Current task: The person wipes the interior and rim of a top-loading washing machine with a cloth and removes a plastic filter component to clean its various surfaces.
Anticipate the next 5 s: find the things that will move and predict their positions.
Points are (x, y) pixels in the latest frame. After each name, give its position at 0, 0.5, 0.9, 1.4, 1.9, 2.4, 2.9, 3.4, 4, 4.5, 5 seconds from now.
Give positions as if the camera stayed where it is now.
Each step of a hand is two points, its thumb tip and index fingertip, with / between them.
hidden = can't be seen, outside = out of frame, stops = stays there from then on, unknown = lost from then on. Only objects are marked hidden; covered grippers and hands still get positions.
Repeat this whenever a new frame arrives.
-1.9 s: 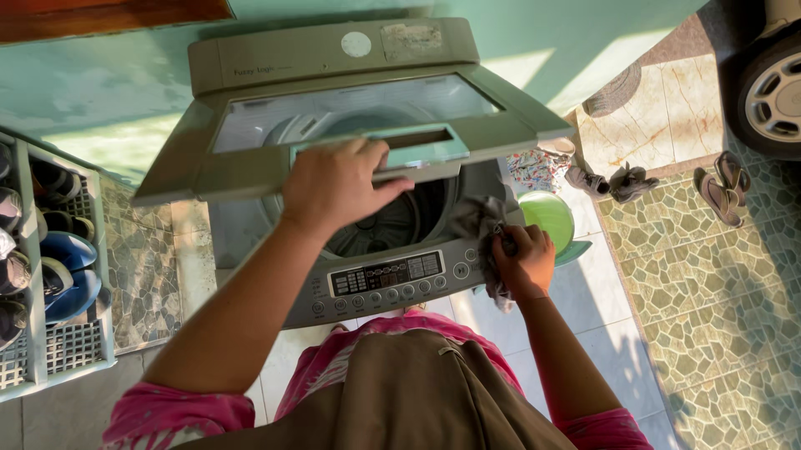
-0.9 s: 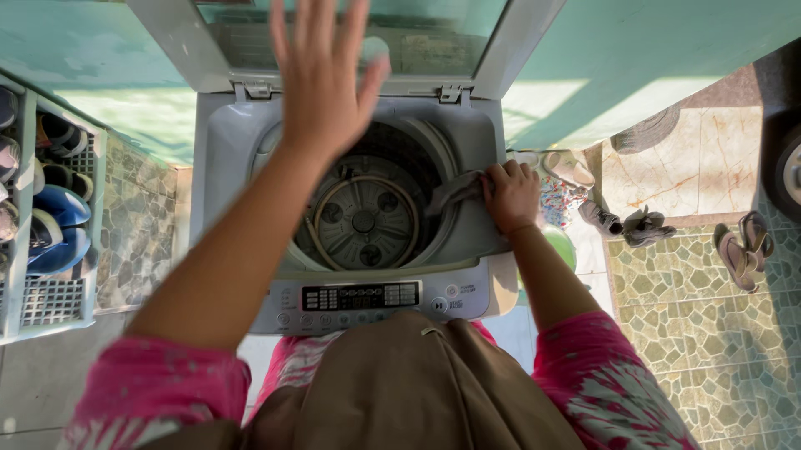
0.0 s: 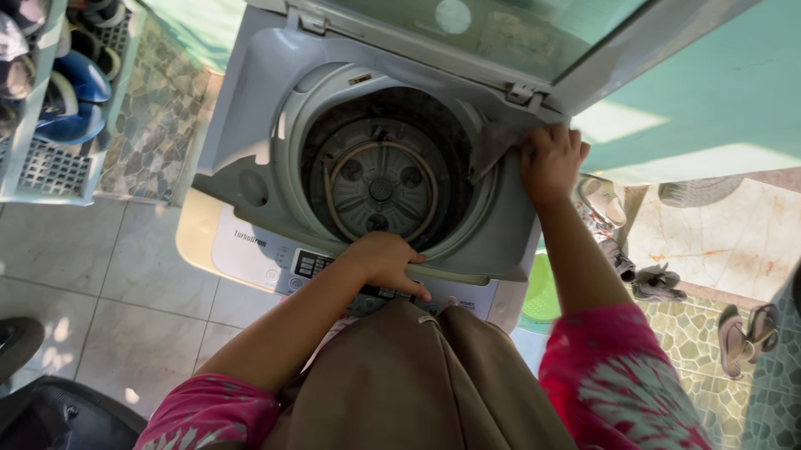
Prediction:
grey cleaning cloth: (503, 140) (480, 240) (241, 171) (312, 140) (277, 69) (278, 47) (301, 92) (299, 143) (306, 174) (301, 171) (480, 158)
left hand: (426, 306)/(421, 260) (408, 272)/(417, 230) (296, 190)/(290, 149) (290, 168)/(259, 117) (288, 161)/(259, 115) (293, 178)/(264, 121) (299, 180)/(266, 122) (298, 179)/(270, 125) (300, 172)/(270, 123) (294, 168)/(270, 127) (316, 208)/(295, 175)
right hand: (527, 151)/(527, 138) (403, 259)/(397, 247) (251, 187)/(247, 170) (257, 142)/(256, 135) (268, 66)/(262, 38) (276, 66)/(270, 39) (306, 101)/(305, 81) (294, 145)/(301, 127) (299, 177)/(306, 156) (301, 197)/(312, 166) (463, 187)/(468, 181)

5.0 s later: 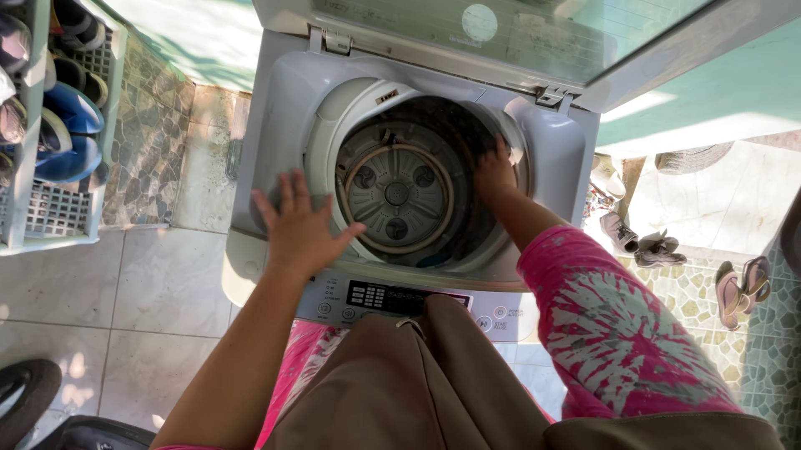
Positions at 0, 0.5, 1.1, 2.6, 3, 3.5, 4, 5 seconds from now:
grey cleaning cloth: (498, 148) (433, 245) (456, 198) (386, 90) (420, 177) (461, 208) (299, 328) (291, 249)
left hand: (361, 228)/(331, 192) (415, 289)/(378, 268) (413, 295)/(388, 249) (423, 289)/(403, 240) (413, 262)/(388, 204) (348, 237)/(354, 208) (252, 431)/(222, 350) (313, 319)/(304, 282)
right hand: (483, 178)/(486, 171) (410, 253)/(414, 254) (450, 230)/(454, 231) (395, 84)/(392, 80) (413, 153)/(410, 149) (581, 179)/(602, 195) (441, 317)/(429, 279) (325, 335)/(309, 303)

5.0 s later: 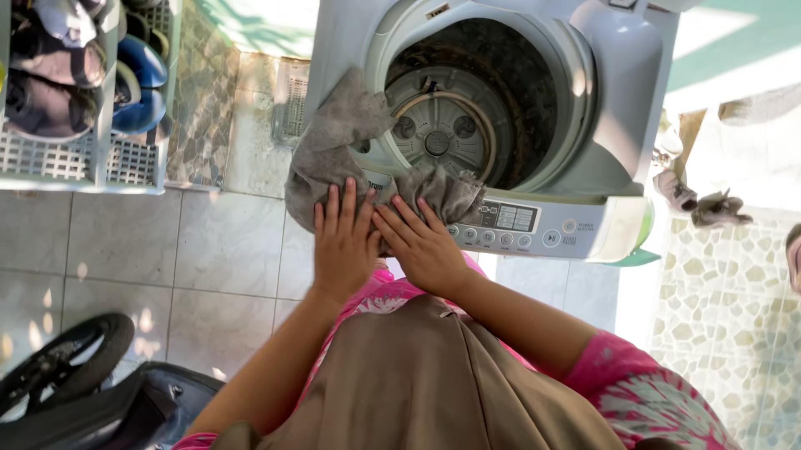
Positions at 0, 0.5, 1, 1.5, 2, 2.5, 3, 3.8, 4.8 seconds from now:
grey cleaning cloth: (357, 156) (373, 158) (470, 202) (548, 220) (613, 216) (623, 112) (603, 145) (634, 134) (614, 76)
left hand: (377, 231)/(369, 190) (416, 231)/(419, 188) (428, 228)/(428, 188) (544, 277)/(551, 237) (578, 231)/(595, 182) (585, 236)/(572, 196) (607, 247)/(596, 194) (615, 239)/(608, 186) (622, 212)/(598, 180)
right hand: (389, 248)/(375, 212) (437, 256)/(427, 218) (429, 253)/(435, 204) (552, 277)/(555, 260) (589, 281)/(600, 250) (642, 108)/(640, 80) (616, 172)/(610, 157) (653, 157)/(662, 136) (628, 89)/(633, 66)

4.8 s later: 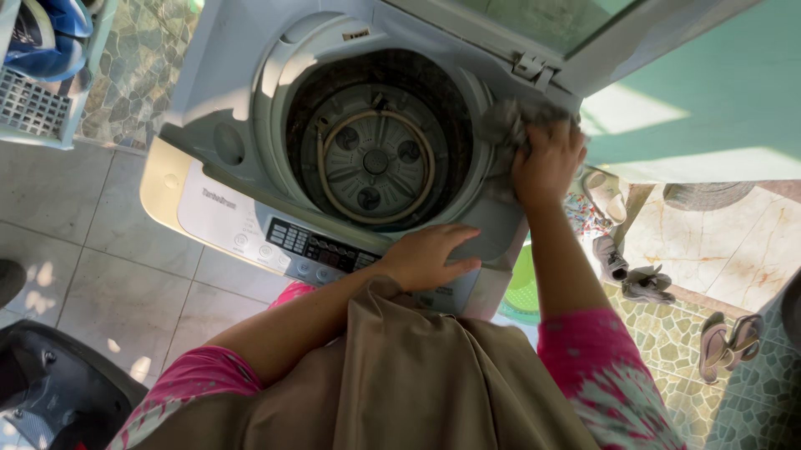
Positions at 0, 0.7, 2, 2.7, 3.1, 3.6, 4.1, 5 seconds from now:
grey cleaning cloth: (511, 135) (506, 157) (509, 159) (475, 143) (407, 175) (454, 244) (505, 285) (459, 319)
grey plastic filter drawer: (417, 34) (440, 50) (421, 60) (401, 115) (427, 145) (451, 207) (490, 333) (369, 440)
left hand: (475, 269)/(472, 233) (416, 46)/(430, 59) (427, 63)/(433, 88) (394, 117)/(389, 100) (397, 152)/(393, 100) (427, 186)/(423, 131) (490, 310)/(472, 197) (380, 326)/(478, 204)
right hand: (523, 151)/(528, 130) (482, 171)/(483, 151) (480, 166)/(482, 152) (489, 163)/(486, 156) (414, 216)/(414, 206) (472, 290)/(470, 274) (510, 308)/(534, 275) (474, 307)/(497, 274)

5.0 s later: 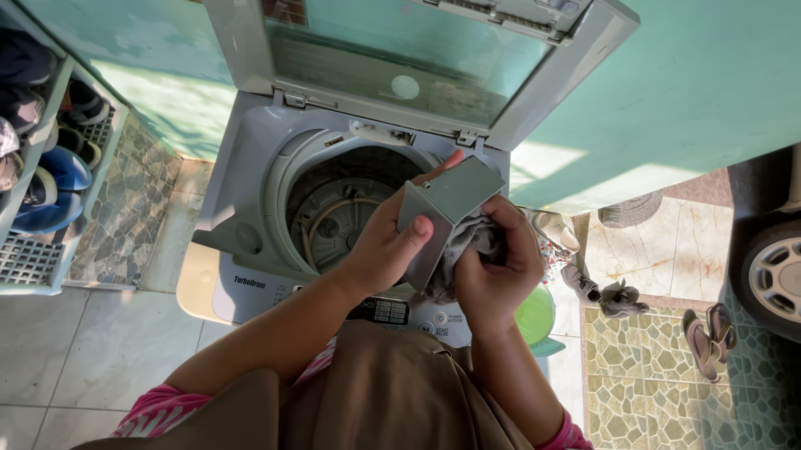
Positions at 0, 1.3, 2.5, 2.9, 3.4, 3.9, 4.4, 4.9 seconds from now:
grey cleaning cloth: (466, 247) (446, 248) (461, 236) (457, 255) (490, 266) (493, 239) (507, 246) (418, 239)
grey plastic filter drawer: (448, 210) (439, 200) (442, 205) (440, 203) (425, 200) (383, 201) (387, 203) (407, 191)
left hand: (424, 225)/(453, 165) (419, 193)/(446, 154) (417, 200)/(455, 171) (403, 197)/(450, 159) (379, 174)/(442, 141) (310, 167)/(390, 113) (311, 175)/(391, 114) (368, 221)/(420, 149)
right hand: (472, 238)/(478, 204) (452, 251)/(460, 217) (488, 229)/(500, 202) (467, 254)/(469, 224) (473, 237)/(474, 210) (533, 210)/(536, 191) (537, 266)/(516, 212) (434, 272)/(416, 235)

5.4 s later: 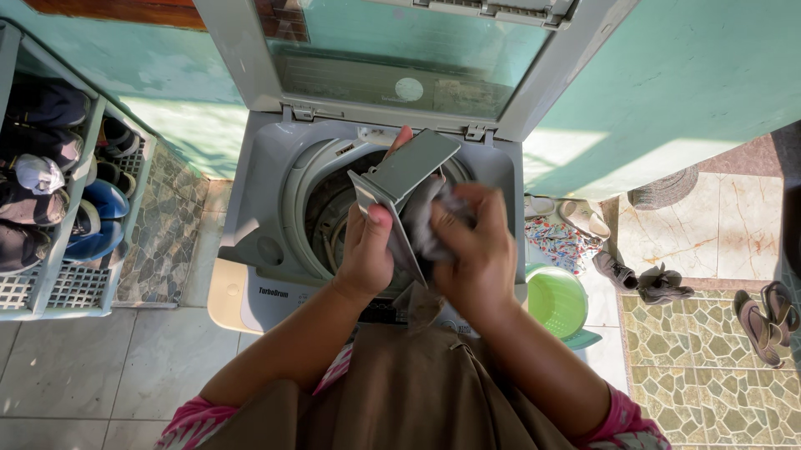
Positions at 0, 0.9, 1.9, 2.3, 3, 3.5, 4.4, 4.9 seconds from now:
grey cleaning cloth: (432, 231) (431, 221) (432, 221) (432, 220) (430, 266) (433, 246) (414, 262) (416, 245)
grey plastic filter drawer: (404, 190) (403, 190) (399, 189) (409, 190) (415, 195) (408, 191) (396, 186) (391, 177)
left hand: (371, 214)/(412, 151) (373, 207)/(406, 148) (356, 194)/(403, 168) (365, 185)/(414, 170) (358, 239)/(424, 146) (369, 241)/(423, 140) (344, 226)/(403, 134) (339, 203)/(391, 140)
right hand: (451, 245)/(433, 208) (445, 239)/(427, 204) (444, 235)/(431, 202) (445, 230)/(435, 194) (455, 239)/(436, 204) (437, 256)/(419, 214) (430, 263)/(405, 225) (439, 237)/(422, 196)

